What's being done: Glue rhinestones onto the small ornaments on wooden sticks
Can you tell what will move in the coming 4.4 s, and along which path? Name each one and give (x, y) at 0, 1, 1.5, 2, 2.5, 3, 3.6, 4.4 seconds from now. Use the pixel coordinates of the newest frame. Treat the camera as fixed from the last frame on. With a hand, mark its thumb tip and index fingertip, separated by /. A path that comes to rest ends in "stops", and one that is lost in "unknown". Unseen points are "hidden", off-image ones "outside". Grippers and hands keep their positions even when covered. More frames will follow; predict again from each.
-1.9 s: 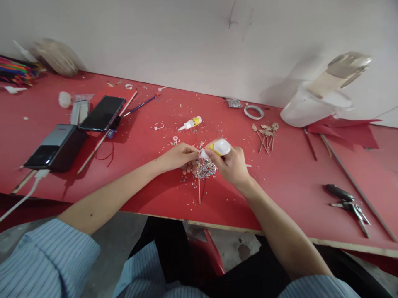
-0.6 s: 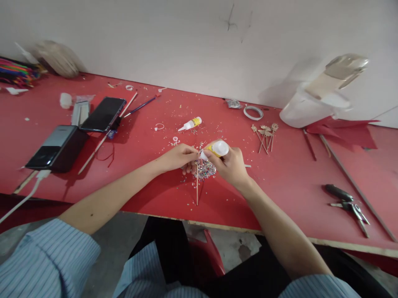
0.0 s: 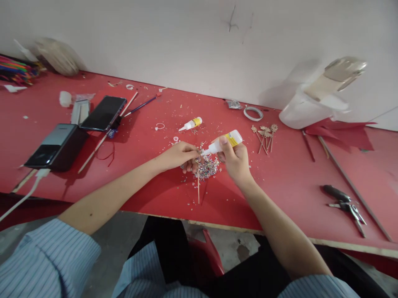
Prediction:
white glue bottle with yellow label: (225, 142) (216, 150) (219, 148) (223, 148) (218, 149) (221, 149) (229, 144) (246, 131)
right hand: (220, 138)/(222, 154) (206, 151)/(208, 153) (208, 148)/(210, 153) (212, 148)/(210, 150) (208, 148)/(210, 152) (210, 149)/(209, 151) (222, 141)/(218, 149) (258, 122)/(240, 137)

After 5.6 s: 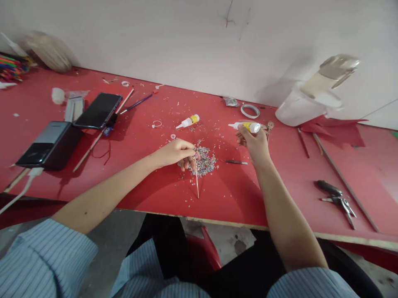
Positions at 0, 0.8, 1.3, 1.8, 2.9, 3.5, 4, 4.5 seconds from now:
white glue bottle with yellow label: (247, 127) (242, 132) (239, 134) (238, 135) (241, 134) stops

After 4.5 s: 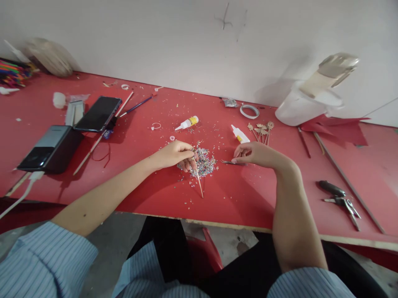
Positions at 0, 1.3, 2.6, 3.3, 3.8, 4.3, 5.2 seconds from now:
wooden stick with small ornament: (198, 174) (201, 149) (214, 149) (214, 149) (214, 150) (213, 149) (214, 139)
metal tweezers: (234, 163) (217, 150) (225, 140) hidden hidden hidden (235, 136)
left hand: (197, 155)/(194, 161) (190, 141)/(194, 145) (202, 161)/(202, 165) (201, 164)/(200, 170) (200, 164)/(201, 168) (200, 165)/(201, 170) (197, 147)/(194, 151)
right hand: (232, 161)/(236, 161) (206, 154)/(214, 159) (224, 127)/(225, 142) (222, 128)/(223, 144) (222, 128)/(223, 143) (220, 130)/(222, 144) (239, 121)/(233, 135)

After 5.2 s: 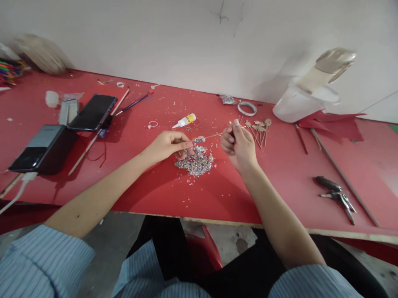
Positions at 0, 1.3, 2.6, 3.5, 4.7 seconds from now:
wooden stick with small ornament: (211, 137) (198, 140) (186, 155) (184, 160) (185, 160)
metal tweezers: (232, 132) (212, 148) (208, 148) (211, 144) (212, 145)
left hand: (194, 145)/(191, 149) (185, 130)/(188, 135) (193, 145)/(196, 132) (191, 149)/(199, 135) (191, 149)/(200, 135)
right hand: (236, 118)/(230, 132) (203, 153)/(206, 159) (209, 144)/(200, 152) (207, 144)/(206, 145) (207, 145)/(206, 146)

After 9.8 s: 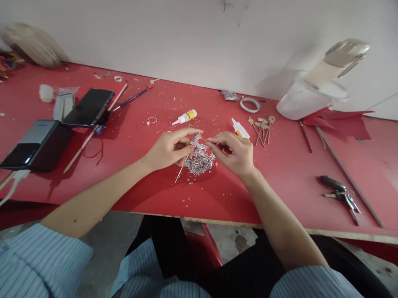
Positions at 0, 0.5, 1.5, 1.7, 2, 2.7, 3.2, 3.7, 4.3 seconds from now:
wooden stick with small ornament: (186, 159) (185, 159) (185, 159) (185, 159) (184, 160) (185, 160) (184, 159) (185, 159) (179, 154)
metal tweezers: (215, 143) (214, 144) (215, 143) (214, 143) (214, 143) (215, 143) (215, 138) (227, 123) (218, 138)
right hand: (209, 145)/(210, 145) (209, 145)/(208, 146) (208, 144)/(208, 144) (208, 145)/(208, 145) (208, 144)/(209, 145) (208, 144)/(209, 146) (210, 141)/(212, 140) (226, 124)/(228, 127) (205, 141)/(210, 149)

